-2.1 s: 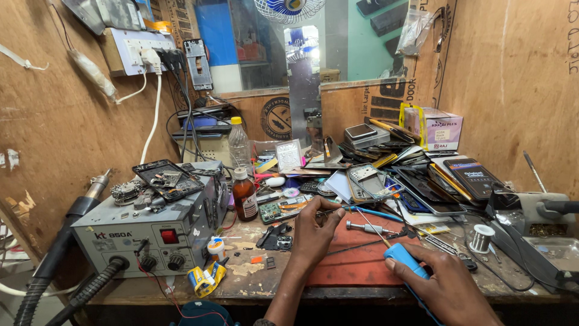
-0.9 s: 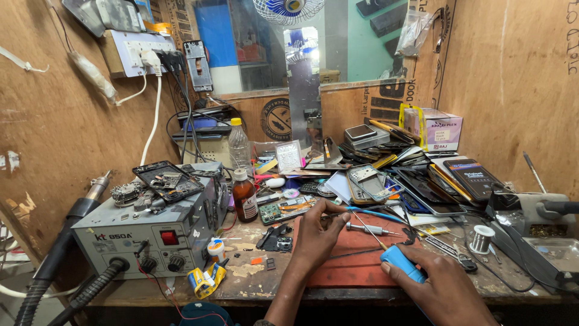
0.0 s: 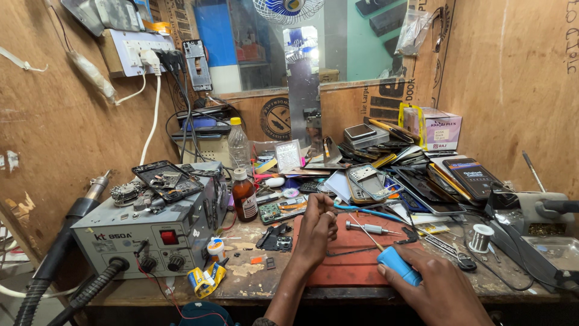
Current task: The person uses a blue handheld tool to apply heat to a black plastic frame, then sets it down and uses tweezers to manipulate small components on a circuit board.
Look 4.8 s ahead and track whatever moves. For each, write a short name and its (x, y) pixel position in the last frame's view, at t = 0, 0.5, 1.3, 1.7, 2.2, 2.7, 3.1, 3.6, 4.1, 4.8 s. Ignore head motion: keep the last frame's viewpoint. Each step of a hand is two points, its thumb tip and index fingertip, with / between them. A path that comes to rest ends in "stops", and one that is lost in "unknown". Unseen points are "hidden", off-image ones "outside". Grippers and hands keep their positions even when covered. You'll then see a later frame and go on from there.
blue handheld tool with metal tip: (402, 268) (408, 265) (416, 263) (430, 263) (429, 262) (427, 264) (425, 265) (438, 264) (427, 247) (393, 252)
black plastic phone frame: (365, 228) (362, 225) (357, 222) (365, 221) (364, 224) (367, 204) (355, 201) (351, 199) (362, 221) (333, 201)
left hand: (330, 214)/(331, 207) (323, 213)/(323, 204) (313, 208)/(316, 203) (326, 212)/(334, 201) (341, 215)/(344, 204) (340, 236)/(334, 194) (328, 229)/(321, 189) (332, 233)/(330, 197) (342, 218)/(330, 222) (304, 187)/(343, 186)
right hand: (383, 268)/(396, 245) (388, 260)/(398, 246) (396, 250)/(407, 245) (423, 235)/(414, 248) (424, 229)/(406, 237) (416, 235)/(404, 248) (409, 252)/(412, 246) (419, 242)/(426, 253) (418, 225)/(410, 229) (378, 226)/(373, 231)

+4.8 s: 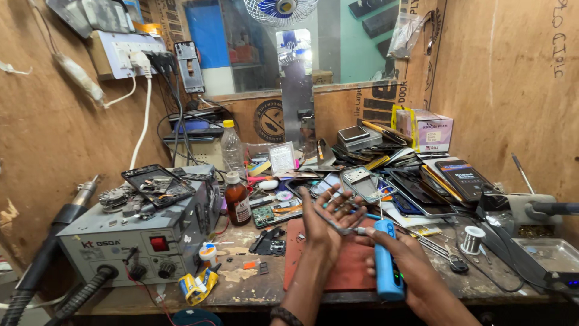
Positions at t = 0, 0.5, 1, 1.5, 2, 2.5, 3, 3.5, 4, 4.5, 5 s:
blue handheld tool with metal tip: (387, 255) (387, 264) (385, 271) (385, 270) (382, 271) (381, 271) (381, 272) (381, 273) (379, 271) (377, 273) (374, 277)
black plastic phone frame: (327, 205) (309, 200) (300, 199) stops
left hand: (298, 190)/(337, 189) (277, 191)/(322, 188) (268, 194)/(312, 184) (266, 196)/(309, 183) stops
right hand: (373, 230)/(367, 234) (366, 245)/(369, 257) (362, 257)/(364, 249) (361, 258)/(366, 257) (365, 266)/(372, 269) (360, 268)/(369, 268) (360, 272)/(367, 262) (361, 272)/(369, 262) (358, 275)/(365, 261) (355, 279)/(364, 258) (352, 283)/(362, 261)

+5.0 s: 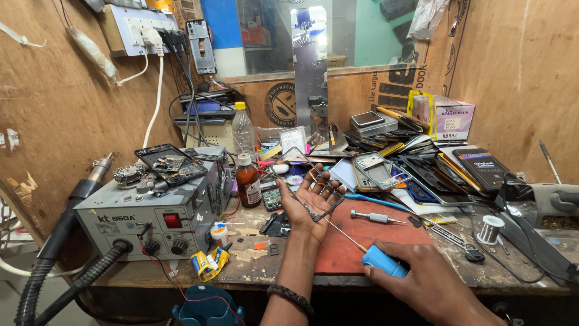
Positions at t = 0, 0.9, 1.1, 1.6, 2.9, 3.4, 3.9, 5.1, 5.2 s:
blue handheld tool with metal tip: (387, 264) (384, 265) (383, 265) (384, 266) (382, 266) (384, 266) (383, 267) (410, 262) (409, 263)
black plastic phone frame: (309, 185) (313, 181) (314, 181) (315, 182) (316, 181) (316, 182) (317, 182) (349, 206) (350, 203)
left hand: (274, 179)/(319, 167) (281, 174)/(329, 169) (283, 173)/(330, 169) (282, 173)/(329, 170) (286, 172)/(334, 169) (286, 172)/(334, 170) (287, 171)/(336, 171) (340, 180)/(327, 178) (339, 187)/(321, 168)
right hand: (365, 270)/(374, 248) (367, 273)/(370, 258) (367, 272)/(370, 260) (364, 275)/(369, 258) (365, 274)/(369, 261) (369, 275)/(370, 260) (367, 277)/(367, 261) (397, 228)/(394, 250) (392, 232)/(391, 251)

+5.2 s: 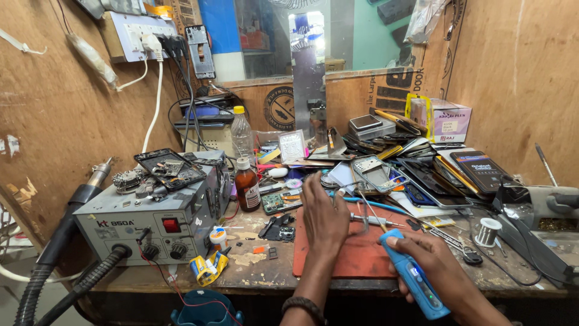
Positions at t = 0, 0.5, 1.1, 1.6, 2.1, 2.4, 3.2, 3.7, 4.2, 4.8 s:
blue handheld tool with metal tip: (408, 267) (407, 269) (391, 251) (400, 261) (404, 266) (406, 266) (399, 261) (400, 263) stops
black plastic phone frame: (347, 208) (361, 217) stops
left hand: (337, 191)/(319, 173) (349, 193)/(354, 199) (345, 194)/(353, 196) (298, 190)/(296, 196) (261, 208)/(261, 205) (333, 202)/(334, 209) (343, 192)/(353, 200) (338, 197)/(347, 187) (341, 209)/(343, 207) (346, 210)/(353, 203)
right hand: (390, 236)/(390, 255) (381, 243)/(389, 265) (371, 247)/(380, 241) (375, 255)/(388, 241) (380, 251)/(391, 264) (381, 252)/(382, 255) (378, 253)/(389, 254) (382, 257)/(387, 256) (381, 260)/(385, 263) (383, 253)/(383, 249)

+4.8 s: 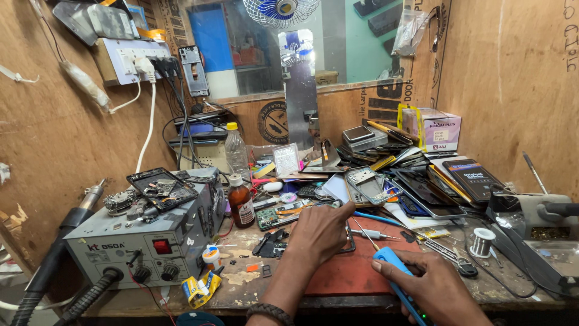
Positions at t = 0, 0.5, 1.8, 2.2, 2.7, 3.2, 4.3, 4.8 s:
blue handheld tool with metal tip: (396, 270) (398, 270) (396, 271) (399, 271) (398, 272) (407, 271) (392, 240) (389, 239)
left hand: (337, 220)/(344, 212) (301, 205)/(302, 201) (337, 200)/(352, 209) (342, 197)/(354, 206) (323, 197)/(329, 198) (337, 239)/(335, 229) (332, 243)/(320, 239) (323, 232)/(313, 240)
right hand: (375, 263)/(376, 259) (376, 261)/(378, 263) (375, 262)/(381, 266) (377, 258)/(379, 260) (379, 263)/(381, 263) (386, 284)/(390, 251) (408, 244)/(393, 223) (403, 244)/(387, 224)

